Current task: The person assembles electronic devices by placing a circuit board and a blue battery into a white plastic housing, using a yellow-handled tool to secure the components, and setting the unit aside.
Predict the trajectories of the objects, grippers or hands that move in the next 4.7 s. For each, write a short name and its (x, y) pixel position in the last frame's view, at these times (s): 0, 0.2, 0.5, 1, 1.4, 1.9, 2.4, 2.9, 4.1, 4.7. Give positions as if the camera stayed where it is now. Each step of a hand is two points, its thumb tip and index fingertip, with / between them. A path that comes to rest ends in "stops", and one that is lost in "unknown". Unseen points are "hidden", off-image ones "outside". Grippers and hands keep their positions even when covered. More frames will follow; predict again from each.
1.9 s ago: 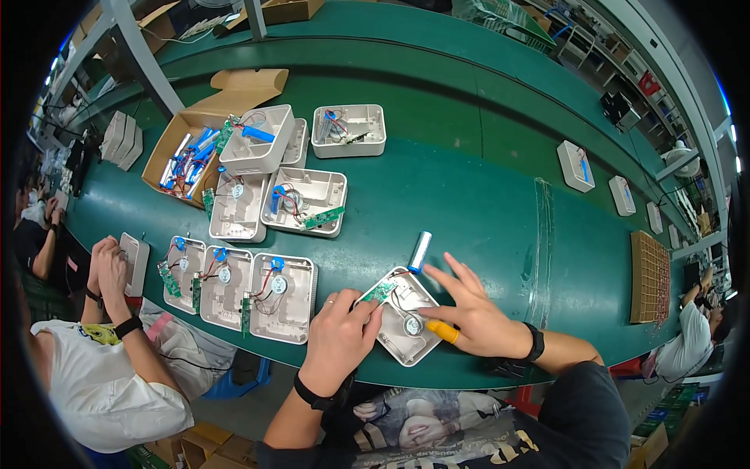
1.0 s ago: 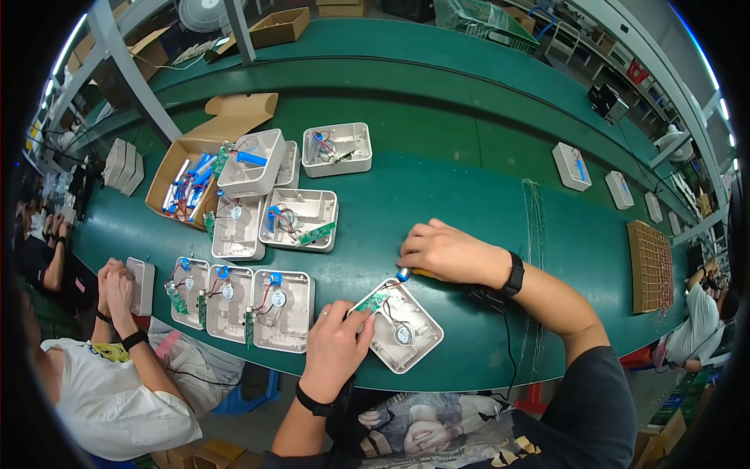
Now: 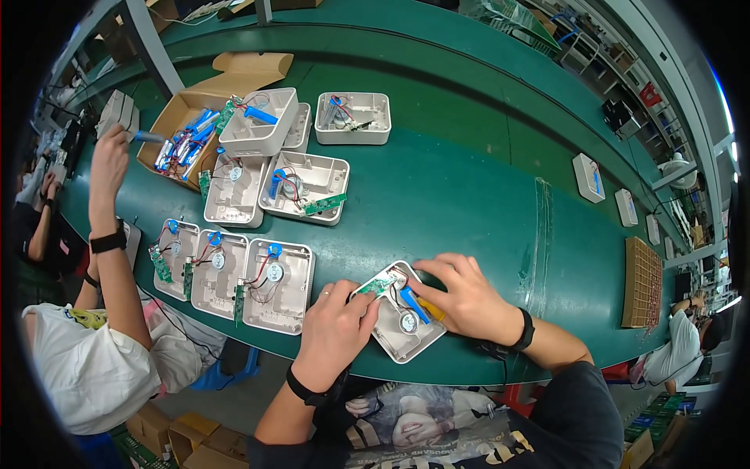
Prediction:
white plastic housing: (402, 312) (401, 314) (404, 312) (400, 316) (400, 324) (413, 311) (483, 121) (532, 126) stops
white plastic housing: (278, 286) (278, 286) (278, 286) (278, 286) (278, 286) (279, 281) (330, 277) (354, 283) (372, 284) (393, 281)
blue cylindrical battery: (415, 304) (415, 305) (411, 297) (409, 295) (411, 298) (425, 296) (495, 125) (541, 131) stops
blue cylindrical battery: (274, 250) (274, 250) (274, 250) (274, 250) (274, 250) (274, 250) (344, 256) (384, 267) (403, 232) hidden
green circuit board: (375, 287) (375, 288) (375, 286) (373, 291) (374, 277) (367, 271) hidden hidden hidden hidden
green circuit board: (239, 303) (239, 303) (239, 303) (239, 303) (239, 303) (239, 303) (285, 285) (316, 260) (364, 244) (392, 230)
left hand: (374, 305)/(370, 298) (374, 305)/(371, 298) (373, 303)/(369, 297) (375, 304)/(371, 300) (375, 296)/(369, 291) (313, 307)/(306, 294) (334, 325)/(335, 309) (306, 278)/(302, 265) (346, 302)/(327, 262) (367, 292)/(355, 246)
right hand: (425, 308)/(410, 287) (428, 310)/(412, 292) (420, 303)/(410, 289) (418, 301)/(414, 286) (423, 299)/(410, 281) (437, 285)/(429, 274) (499, 138)/(496, 141) (432, 238)/(424, 210) (393, 263)/(392, 256) (419, 245)/(418, 240)

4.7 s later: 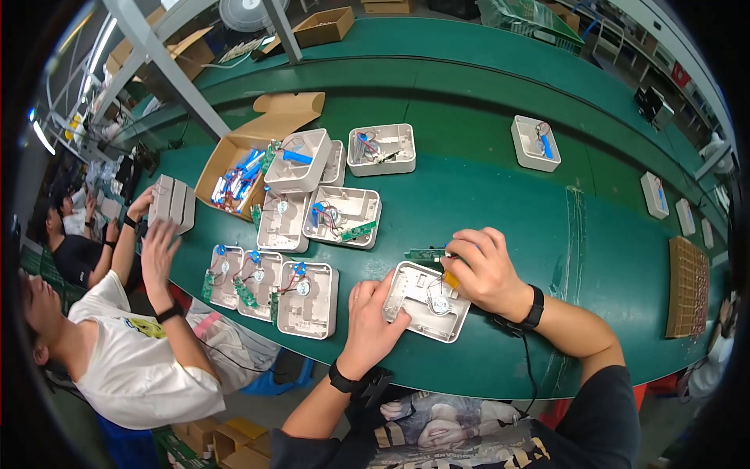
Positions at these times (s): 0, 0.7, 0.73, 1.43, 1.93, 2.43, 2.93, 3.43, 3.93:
white plastic housing: (428, 303) (444, 324) (444, 324) (447, 329) (446, 328) (444, 322) stops
blue cylindrical battery: hidden hidden hidden (444, 257) (452, 260) (461, 263) stops
green circuit board: (425, 254) (417, 305) (417, 305) (422, 299) (421, 300) (416, 302) stops
left hand: (404, 314)/(393, 271) (416, 316)/(408, 286) (417, 316)/(408, 288) (419, 315)/(417, 308) (419, 314)/(419, 307) (415, 317)/(412, 312) stops
right hand: (451, 268)/(447, 264) (442, 303)/(438, 296) (442, 304)/(438, 297) (451, 304)/(448, 298) (452, 303)/(446, 297) (464, 279)/(448, 266) (463, 315)/(453, 300) (461, 337)/(456, 317) (459, 339)/(451, 320)

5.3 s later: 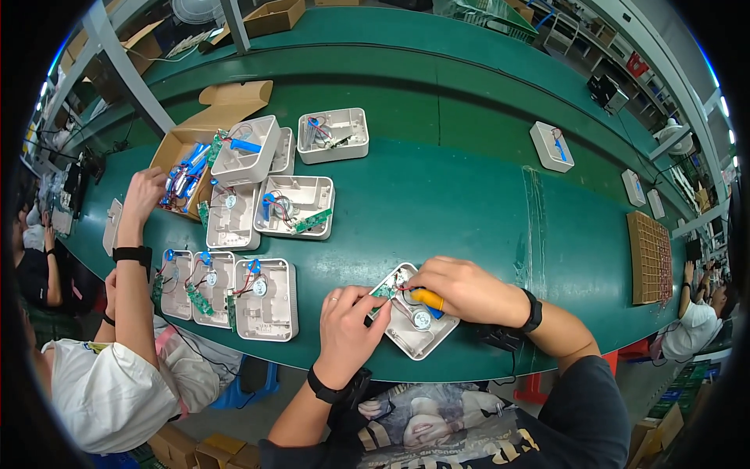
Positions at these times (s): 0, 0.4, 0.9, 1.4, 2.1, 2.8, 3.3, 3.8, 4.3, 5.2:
white plastic housing: (415, 312) (414, 307) (413, 306) (433, 343) (408, 316) (491, 120) (528, 128) stops
white plastic housing: (266, 299) (266, 299) (266, 299) (266, 299) (273, 296) (374, 309) (376, 316) (376, 316) (377, 314) (400, 323)
blue cylindrical battery: (430, 307) (430, 305) (422, 294) (424, 297) (421, 291) (503, 125) (538, 133) stops
blue cylindrical battery: (254, 267) (254, 267) (254, 267) (254, 267) (254, 267) (405, 296) (401, 277) hidden hidden (427, 251)
green circuit board: (231, 310) (231, 310) (231, 310) (231, 310) (231, 310) (348, 273) (346, 278) (362, 291) (364, 282) (367, 301)
left hand: (385, 307)/(380, 302) (385, 306)/(380, 304) (386, 306)/(380, 303) (382, 319)/(376, 302) (305, 328)/(295, 317) (349, 331)/(349, 318) (334, 285)/(329, 278) (343, 286)/(347, 291) (361, 330)/(326, 283) (373, 315)/(367, 297)
right hand: (421, 299)/(412, 286) (422, 294)/(408, 276) (432, 318)/(418, 295) (406, 210)/(393, 192) (440, 288)/(426, 276) (505, 133)/(505, 131) (400, 295)/(384, 275) (395, 288)/(380, 277) (404, 281)/(392, 270) (401, 299)/(388, 287)

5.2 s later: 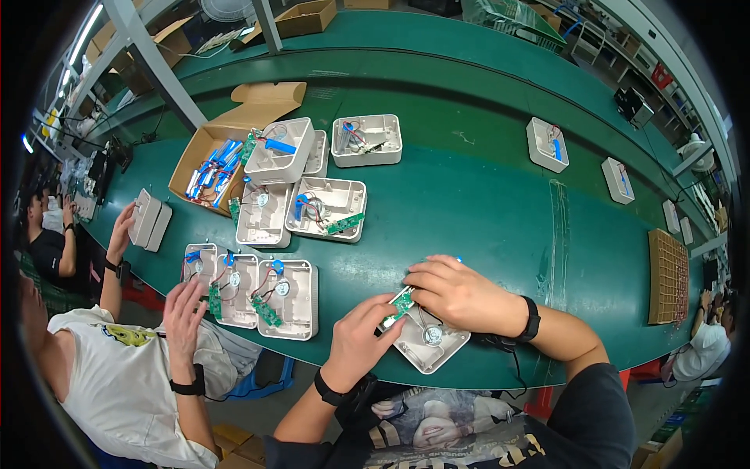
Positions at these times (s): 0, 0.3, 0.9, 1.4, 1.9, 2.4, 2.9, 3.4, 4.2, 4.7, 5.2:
blue cylindrical battery: (457, 261) (457, 261) (457, 261) (432, 266) (441, 263) (441, 263) (441, 263) (441, 263) (434, 308) (436, 311) (425, 304)
right hand: (429, 307)/(417, 295) (426, 308)/(417, 297) (425, 305)/(417, 299) (440, 285)/(430, 278) (441, 330)/(425, 314) (451, 343)/(434, 317) (453, 348)/(433, 326) (443, 334)/(422, 320) (436, 320)/(422, 296) (443, 324)/(428, 301) (432, 310)/(420, 295)

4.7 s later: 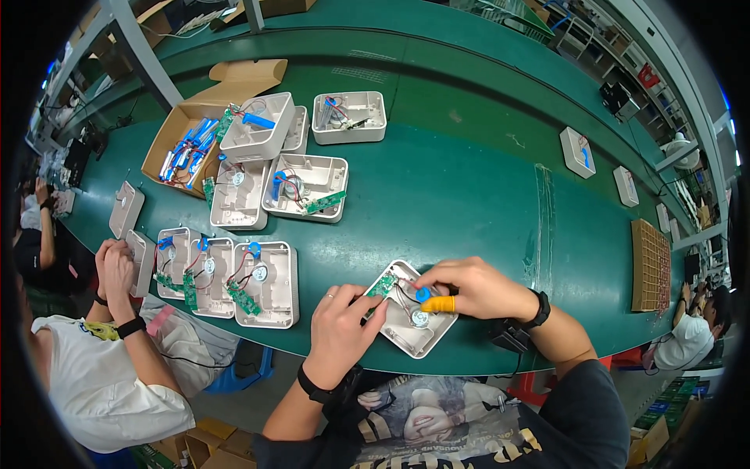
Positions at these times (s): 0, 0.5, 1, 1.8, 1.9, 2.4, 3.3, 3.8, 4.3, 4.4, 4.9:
white plastic housing: (411, 310) (410, 307) (410, 307) (491, 132) (504, 120) (553, 130) stops
white plastic housing: (266, 285) (266, 285) (266, 285) (273, 279) (300, 279) (372, 283) (385, 293) (383, 291) (395, 294) (398, 300) (406, 308)
blue cylindrical battery: (423, 294) (411, 286) (413, 286) (506, 136) (515, 126) (562, 135) stops
blue cylindrical battery: (254, 250) (254, 250) (254, 250) (270, 249) (304, 252) (398, 274) (448, 240) stops
green circuit board: (244, 299) (244, 299) (244, 299) (248, 292) (270, 288) (344, 264) (376, 249) (378, 261) (372, 280) (371, 281) (379, 276)
left hand: (381, 306)/(377, 300) (381, 306)/(378, 299) (381, 305)/(377, 299) (303, 311)/(294, 294) (323, 319)/(319, 301) (329, 288)/(324, 271) (353, 264)/(352, 262) (364, 292)/(339, 253) (367, 302)/(351, 267) (370, 299)/(356, 266) (375, 294)/(372, 283)
right hand: (429, 308)/(413, 284) (417, 294)/(404, 277) (429, 299)/(414, 286) (510, 150)/(505, 149) (519, 137)/(515, 135) (429, 265)/(418, 238) (399, 274)/(382, 257) (406, 269)/(395, 257) (400, 280)/(390, 268) (398, 282)/(389, 268) (407, 281)/(401, 272)

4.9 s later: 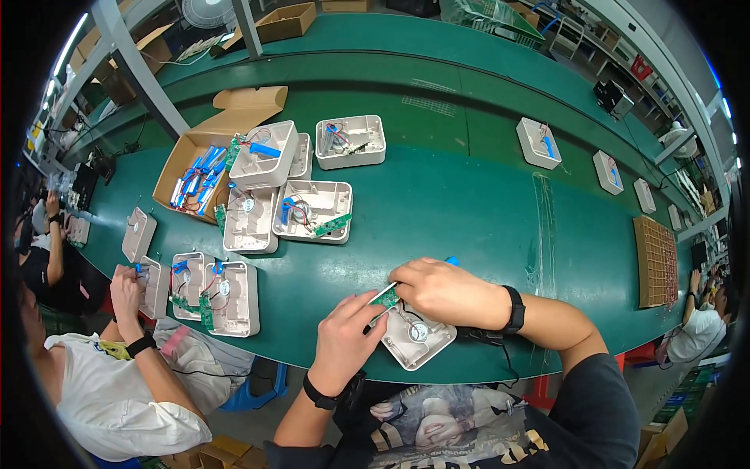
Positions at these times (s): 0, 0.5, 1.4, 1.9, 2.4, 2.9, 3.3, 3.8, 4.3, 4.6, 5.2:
white plastic housing: (414, 328) (415, 328) (414, 318) (411, 318) (411, 319) (411, 317) (423, 296) (421, 318) (422, 329) stops
blue cylindrical battery: (451, 261) (451, 261) (430, 303) (424, 304) (421, 301) (421, 303) (436, 285) (433, 307) (440, 319) stops
green circuit board: (386, 299) (388, 298) (384, 299) (383, 300) (383, 301) (382, 300) (397, 278) (395, 299) (396, 303) (389, 301) (387, 302)
left hand: (383, 316)/(380, 306) (386, 316)/(383, 309) (381, 318)/(376, 315) (383, 318)/(377, 314) (382, 320)/(377, 315) (373, 324)/(369, 311) (346, 322)/(343, 309) (394, 316)/(390, 307) (390, 321)/(390, 313) (387, 321)/(387, 312) (385, 320)/(385, 309)
right hand: (414, 302)/(408, 294) (415, 298)/(408, 293) (434, 316)/(428, 296) (419, 311)/(414, 292) (433, 308)/(421, 287) (441, 308)/(423, 289) (457, 293)/(438, 272) (457, 311)/(435, 294) (456, 340)/(430, 321) (448, 342)/(435, 332) (450, 339)/(440, 331)

